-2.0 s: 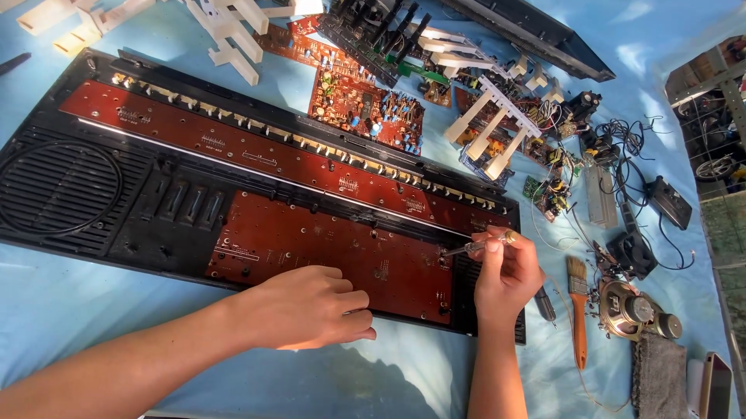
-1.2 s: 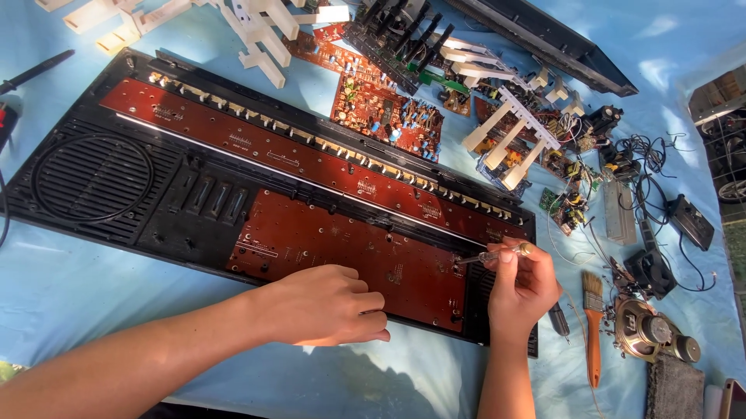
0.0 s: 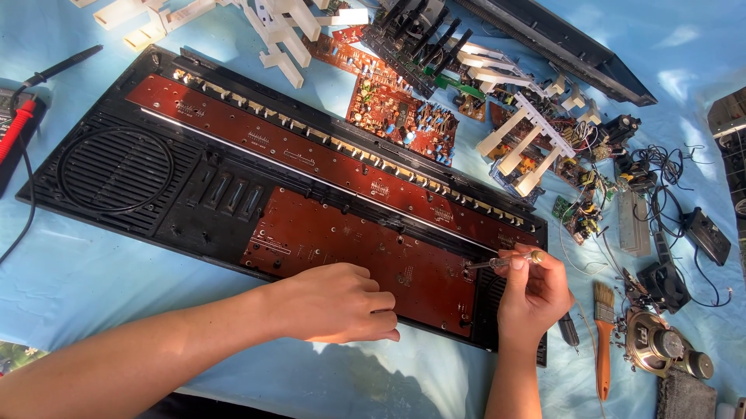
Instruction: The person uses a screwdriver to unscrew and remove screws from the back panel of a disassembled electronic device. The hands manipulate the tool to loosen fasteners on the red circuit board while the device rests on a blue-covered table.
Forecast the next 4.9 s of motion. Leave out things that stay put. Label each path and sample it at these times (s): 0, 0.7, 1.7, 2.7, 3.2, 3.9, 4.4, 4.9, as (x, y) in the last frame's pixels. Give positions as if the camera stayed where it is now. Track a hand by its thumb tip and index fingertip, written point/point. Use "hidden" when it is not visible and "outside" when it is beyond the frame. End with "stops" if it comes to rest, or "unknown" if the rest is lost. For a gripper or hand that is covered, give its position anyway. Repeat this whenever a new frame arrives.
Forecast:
clear-handled tester screwdriver: (505, 262) (506, 260) (508, 261) (510, 264) (524, 267) (463, 249) (460, 253) (458, 253)
left hand: (396, 335)/(367, 318) (396, 333)/(368, 318) (394, 318)/(366, 320) (396, 324)/(367, 322) (398, 359)/(365, 340) stops
right hand: (521, 257)/(523, 259) (524, 257)/(524, 256) (526, 255)/(526, 253) (529, 254)/(529, 250) (546, 262)/(557, 268) (490, 247)/(497, 245) (481, 256)/(490, 245) (479, 255)/(487, 245)

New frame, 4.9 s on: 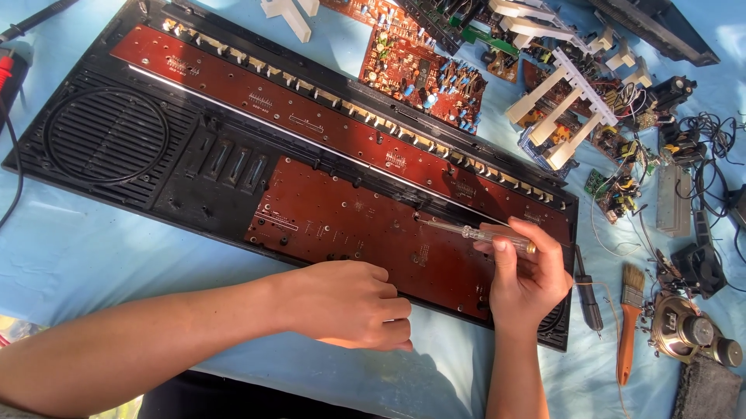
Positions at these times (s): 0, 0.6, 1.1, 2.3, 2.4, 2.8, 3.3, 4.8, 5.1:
clear-handled tester screwdriver: (479, 234) (481, 233) (472, 234) (464, 236) (472, 235) (482, 243) (504, 253) (507, 246) (505, 246)
right hand: (504, 236)/(513, 226) (507, 241)/(520, 221) (490, 241)/(514, 221) (473, 233)/(483, 220) (489, 234)/(503, 220) (500, 243)/(517, 223) (516, 246)/(533, 232) (518, 243)/(526, 236) (510, 242)/(515, 236)

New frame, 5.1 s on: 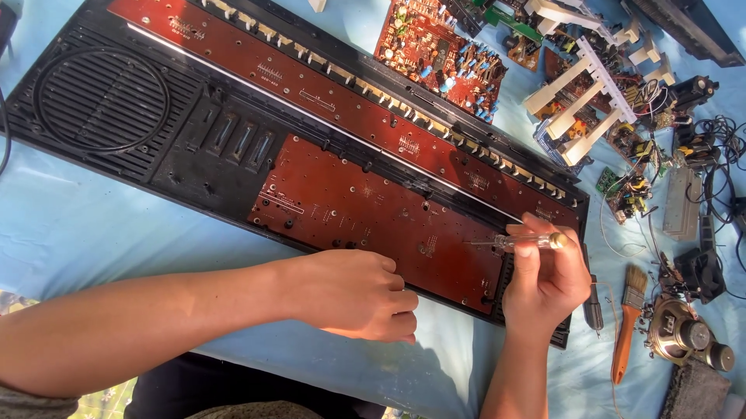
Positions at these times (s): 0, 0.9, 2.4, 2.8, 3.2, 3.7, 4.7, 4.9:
clear-handled tester screwdriver: (519, 242) (522, 251) (515, 241) (520, 235) (515, 237) (497, 245) (496, 244) (482, 234)
right hand: (525, 238)/(529, 233) (527, 244)/(548, 254) (512, 234)/(530, 249) (526, 233)/(532, 239) (519, 235)/(526, 236) (509, 238)/(519, 243) (507, 240)/(513, 237) (495, 238)/(500, 230)

